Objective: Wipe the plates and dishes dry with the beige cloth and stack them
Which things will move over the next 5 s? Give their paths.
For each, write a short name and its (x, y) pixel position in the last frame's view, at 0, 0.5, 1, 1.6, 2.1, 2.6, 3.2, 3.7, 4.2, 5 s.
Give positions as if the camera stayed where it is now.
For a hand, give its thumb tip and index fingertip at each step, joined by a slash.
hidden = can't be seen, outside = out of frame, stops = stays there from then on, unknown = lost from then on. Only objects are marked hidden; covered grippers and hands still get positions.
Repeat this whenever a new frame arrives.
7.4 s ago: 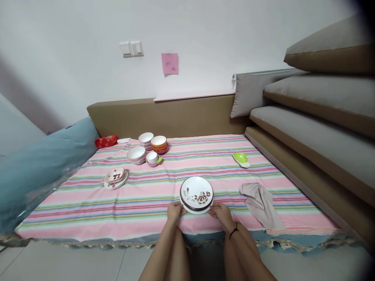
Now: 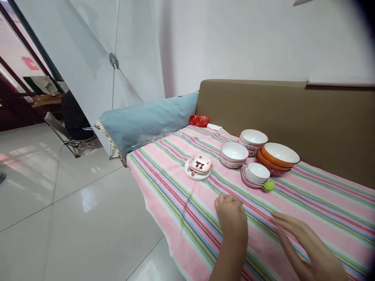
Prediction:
pink square cat dish: (200, 163) (200, 163) (200, 163) (286, 218) (338, 262) (371, 280) (340, 257) (338, 260) (339, 263) outside
left hand: (240, 207)/(249, 219) (243, 214)/(251, 213) (242, 212)/(250, 211) (266, 201)/(290, 204) (341, 247)/(362, 244) outside (348, 247)/(368, 243) (343, 245)/(361, 242) (346, 247)/(364, 250) outside

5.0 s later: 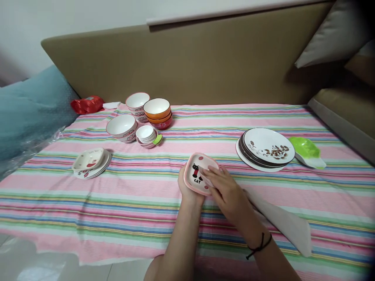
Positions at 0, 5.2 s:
pink square cat dish: (200, 173) (216, 170)
beige cloth: (275, 219) (224, 203)
left hand: (190, 164)/(200, 159) (213, 163)/(213, 150)
right hand: (211, 183)/(199, 173) (220, 178)/(212, 164)

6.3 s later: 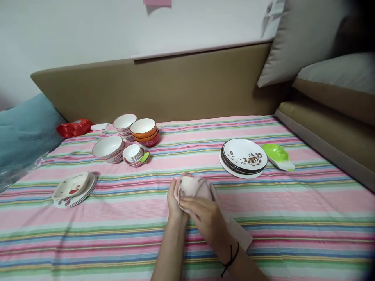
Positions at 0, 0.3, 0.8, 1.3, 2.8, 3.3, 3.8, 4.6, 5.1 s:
pink square cat dish: (190, 193) (185, 189) (180, 195) (174, 196) (202, 188) (209, 181) (194, 183) (191, 181) hidden
beige cloth: (212, 200) (207, 199) (200, 201) (206, 215) (206, 219) (216, 199) (202, 209) (200, 218) (194, 195)
left hand: (175, 176)/(186, 171) (171, 176)/(177, 168) (164, 181)/(173, 171) (160, 179)/(167, 172) (187, 178)/(184, 166) (207, 179)/(199, 172) (187, 176)/(186, 169) (185, 176)/(185, 170) unknown
right hand: (188, 204)/(178, 202) (173, 225)/(171, 197) (167, 239)/(167, 199) (152, 234)/(161, 204) (218, 177)/(202, 176) (214, 185)/(208, 179) (196, 183)/(195, 196) (192, 190)/(187, 188) (187, 199)/(179, 182)

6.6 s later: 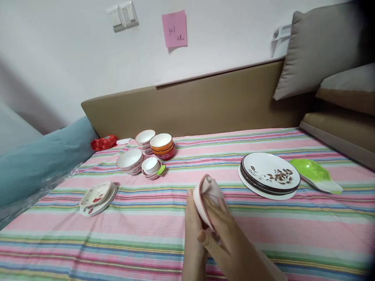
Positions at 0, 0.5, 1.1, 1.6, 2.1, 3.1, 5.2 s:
pink square cat dish: (205, 201) (203, 204) (207, 206) (206, 202) (189, 196) (210, 199) (198, 191)
beige cloth: (216, 199) (213, 199) (216, 201) (223, 203) (235, 232) (221, 241) (240, 237)
left hand: (191, 190)/(204, 186) (194, 190)/(203, 193) (208, 192)/(208, 189) (200, 193)/(203, 189) (180, 192)/(185, 195) (200, 191)/(211, 190) (182, 186)/(197, 183)
right hand: (198, 228)/(193, 201) (200, 221)/(194, 224) (205, 220)/(198, 226) (201, 223)/(204, 237) (189, 223)/(180, 218) (214, 213)/(200, 202) (183, 227)/(186, 191)

